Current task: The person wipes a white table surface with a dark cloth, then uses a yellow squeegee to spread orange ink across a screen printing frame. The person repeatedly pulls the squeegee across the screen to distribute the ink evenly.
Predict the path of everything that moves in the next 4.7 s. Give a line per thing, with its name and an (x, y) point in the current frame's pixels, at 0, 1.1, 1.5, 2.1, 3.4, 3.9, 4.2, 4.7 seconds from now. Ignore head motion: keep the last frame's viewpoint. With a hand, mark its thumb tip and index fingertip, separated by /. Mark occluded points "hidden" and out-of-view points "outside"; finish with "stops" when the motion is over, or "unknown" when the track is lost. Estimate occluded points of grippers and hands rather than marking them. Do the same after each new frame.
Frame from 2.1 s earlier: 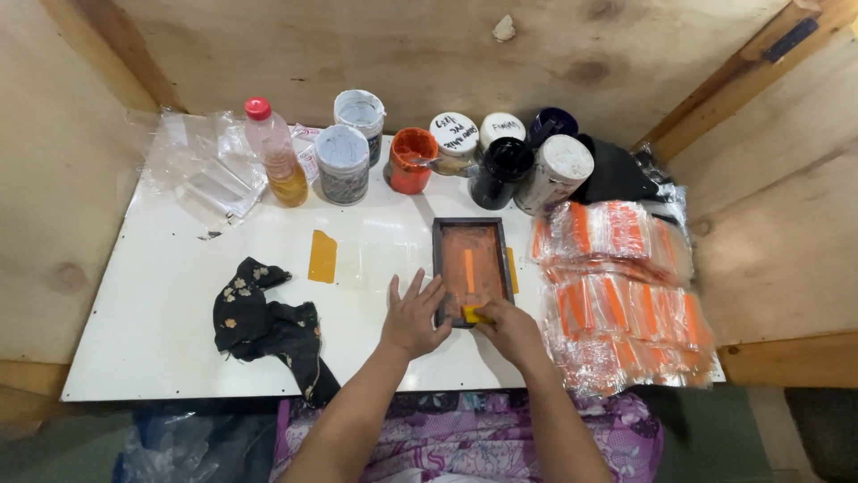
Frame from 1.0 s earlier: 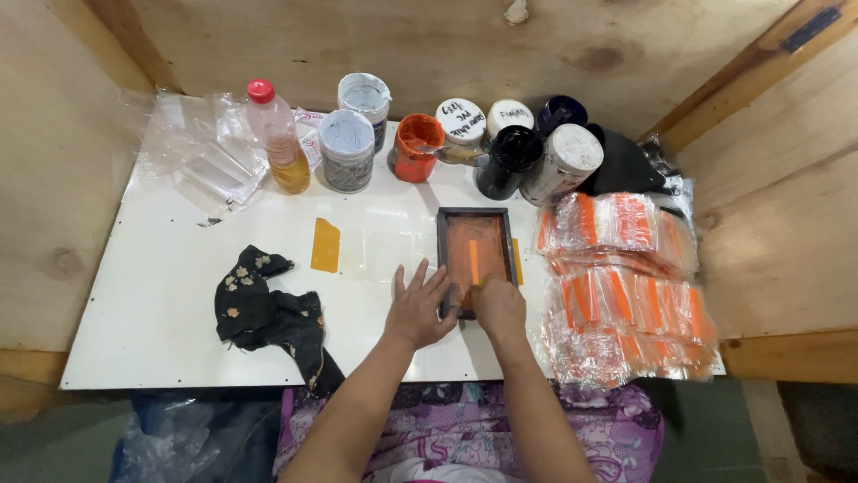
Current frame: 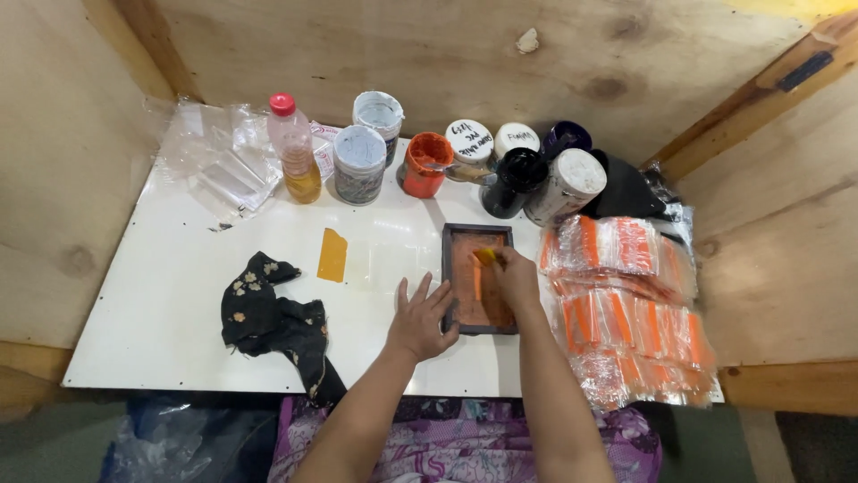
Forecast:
yellow squeegee: (485, 255) (482, 251) (481, 298) (483, 271) (490, 274) (499, 313) (506, 283) (482, 312)
right hand: (494, 262)/(494, 253) (491, 271)/(487, 246) (486, 311)/(483, 301) (495, 286)/(490, 278) (501, 279)/(501, 282) (504, 318)/(506, 320) (506, 279)/(508, 283) (491, 317)/(490, 314)

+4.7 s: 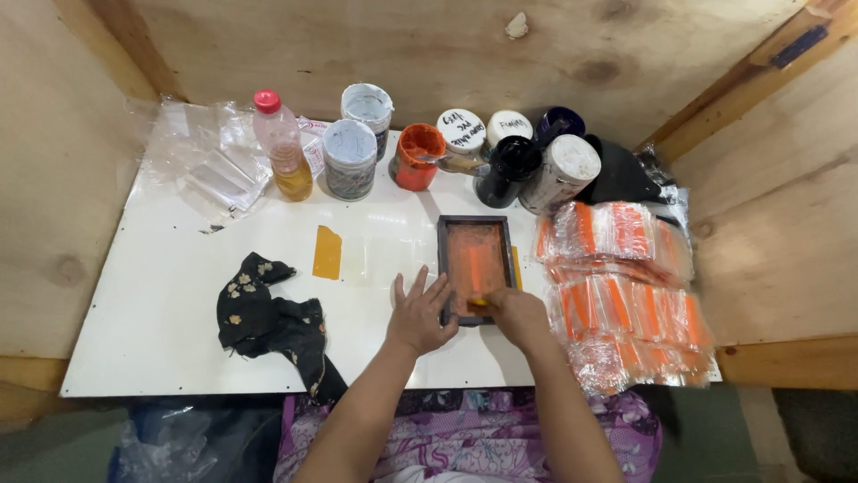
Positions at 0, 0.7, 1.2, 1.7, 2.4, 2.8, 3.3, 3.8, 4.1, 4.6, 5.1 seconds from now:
yellow squeegee: (479, 303) (472, 240) (471, 261) (479, 303) (479, 236) (470, 231) (482, 239) (468, 255) (471, 282) (475, 300) (478, 300)
left hand: (454, 320)/(450, 286) (453, 320)/(449, 286) (453, 320)/(448, 286) (455, 321)/(449, 287) (454, 321)/(449, 288) (454, 320)/(449, 286) (454, 320)/(448, 286) (453, 321)/(448, 287) (455, 321)/(448, 287) (461, 308)/(454, 266) (442, 300)/(453, 252)
right hand: (488, 308)/(487, 305) (482, 240)/(471, 236) (486, 266)/(477, 266) (495, 307)/(488, 306) (485, 240)/(482, 229) (474, 235)/(466, 230) (485, 245)/(477, 234) (476, 267)/(471, 261) (474, 296)/(474, 284) (493, 307)/(483, 308) (496, 308)/(485, 306)

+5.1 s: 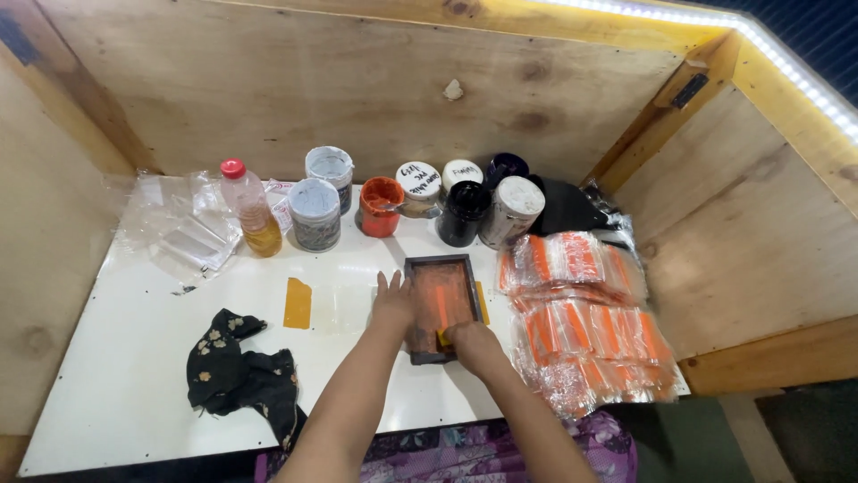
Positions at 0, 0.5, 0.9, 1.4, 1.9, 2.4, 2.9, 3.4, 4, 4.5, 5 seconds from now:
yellow squeegee: (445, 337) (444, 280) (434, 283) (440, 323) (443, 342) (438, 280) (444, 338) (433, 277) (440, 342) (447, 278) (453, 341)
left hand: (406, 338)/(414, 291) (411, 319)/(416, 293) (405, 314)/(414, 293) (408, 314)/(415, 295) (403, 323)/(411, 295) (403, 316)/(415, 290) (406, 323)/(412, 294) (408, 322)/(419, 284) (403, 320)/(413, 292) stops
right hand: (462, 342)/(452, 341) (449, 285)/(442, 279) (444, 282)/(435, 284) (447, 340)/(441, 326) (455, 348)/(443, 338) (442, 283)/(432, 277) (454, 348)/(448, 342) (439, 279)/(428, 276) (448, 346)/(445, 346) (455, 278)/(443, 272) (465, 347)/(459, 345)

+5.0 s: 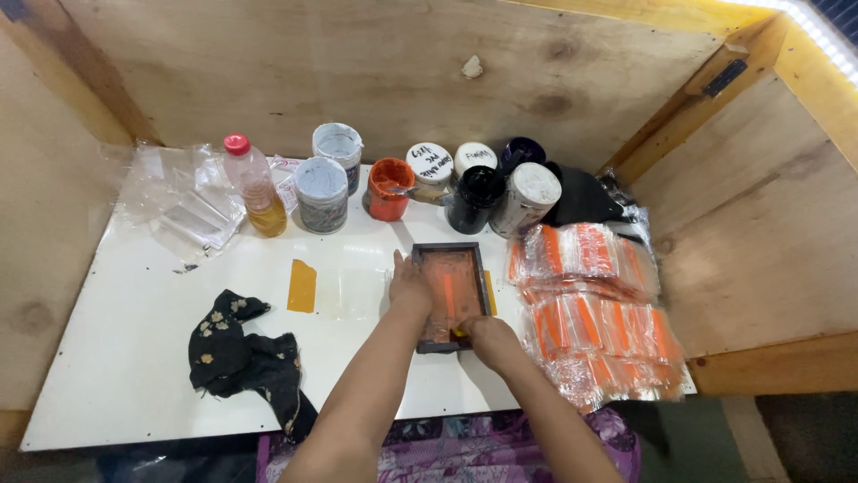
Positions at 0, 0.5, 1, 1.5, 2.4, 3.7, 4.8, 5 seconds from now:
yellow squeegee: (460, 329) (447, 265) (445, 292) (451, 326) (444, 275) (453, 282) (449, 326) (451, 327)
left hand: (407, 309)/(420, 279) (409, 310)/(421, 280) (408, 310)/(420, 282) (411, 305)/(423, 281) (415, 304)/(425, 281) (430, 347)/(419, 294) (431, 344)/(421, 295) (435, 336)/(427, 270)
right hand: (471, 335)/(466, 333) (451, 269)/(441, 264) (446, 315)/(442, 300) (464, 336)/(458, 331) (455, 284)/(444, 277) (452, 295)/(446, 288) (463, 331)/(455, 332) (465, 333)/(460, 338)

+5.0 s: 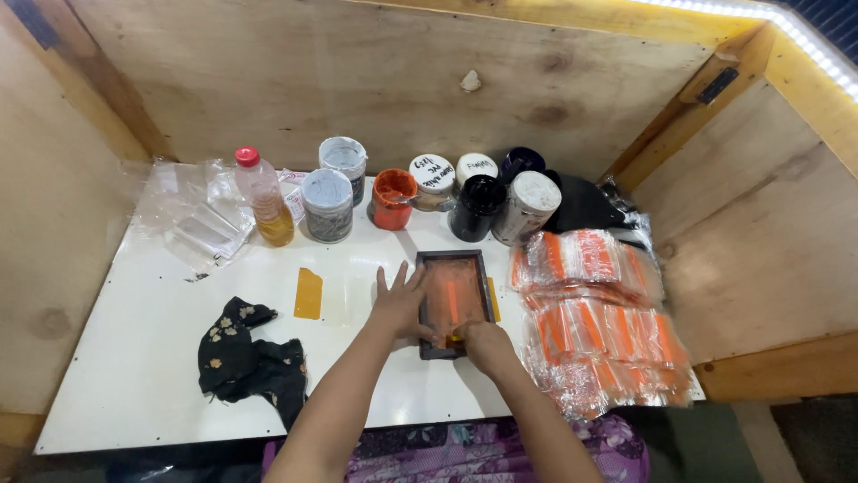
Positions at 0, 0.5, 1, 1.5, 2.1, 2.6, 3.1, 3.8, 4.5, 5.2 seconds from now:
yellow squeegee: (456, 334) (467, 276) (451, 299) (474, 324) (477, 344) (477, 344) (477, 344) (484, 344) (533, 333) (441, 340)
dark screen printing frame: (454, 303) (454, 303) (454, 303) (454, 303) (453, 301) (454, 304) (458, 305) (460, 303) (502, 283) (416, 295)
left hand: (439, 342)/(431, 277) (437, 342)/(431, 283) (439, 342)/(430, 282) (440, 343)/(435, 284) (403, 330)/(380, 299) (411, 337)/(391, 310) (413, 341)/(397, 314) (411, 340)/(396, 314) (408, 343)/(397, 313) (371, 334)/(369, 322)
right hand: (470, 340)/(465, 345) (470, 282)/(463, 274) (451, 313)/(451, 305) (478, 337)/(467, 328) (484, 330)/(493, 316) (489, 330)/(501, 322) (492, 336)/(499, 333) (497, 336)/(500, 334) (532, 327)/(529, 327) (453, 329)/(455, 326)

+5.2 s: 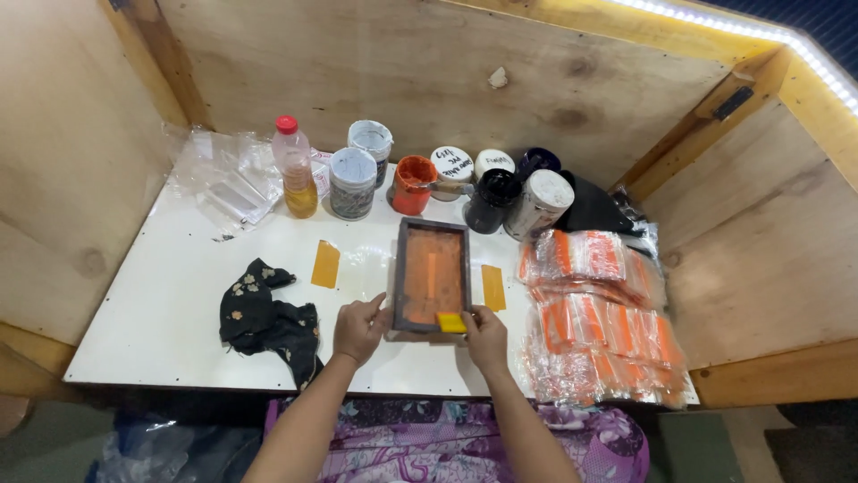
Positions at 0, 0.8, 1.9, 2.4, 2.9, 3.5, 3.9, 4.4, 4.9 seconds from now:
yellow squeegee: (452, 322) (414, 304) (443, 323) stops
dark screen printing frame: (432, 276) (395, 259) (426, 283) stops
left hand: (388, 308)/(385, 298) (366, 292)/(368, 303) (401, 308)/(392, 315) (407, 308)/(391, 319) (404, 311)/(392, 320) (401, 312)/(390, 323) (397, 310)/(389, 321) (400, 312)/(391, 320) (404, 285)/(396, 273)
right hand: (464, 313)/(466, 311) (504, 294)/(495, 280) (463, 309)/(462, 303) (464, 309)/(463, 303) (466, 315)/(462, 309) (464, 316)/(461, 311) (463, 316)/(458, 311) stops

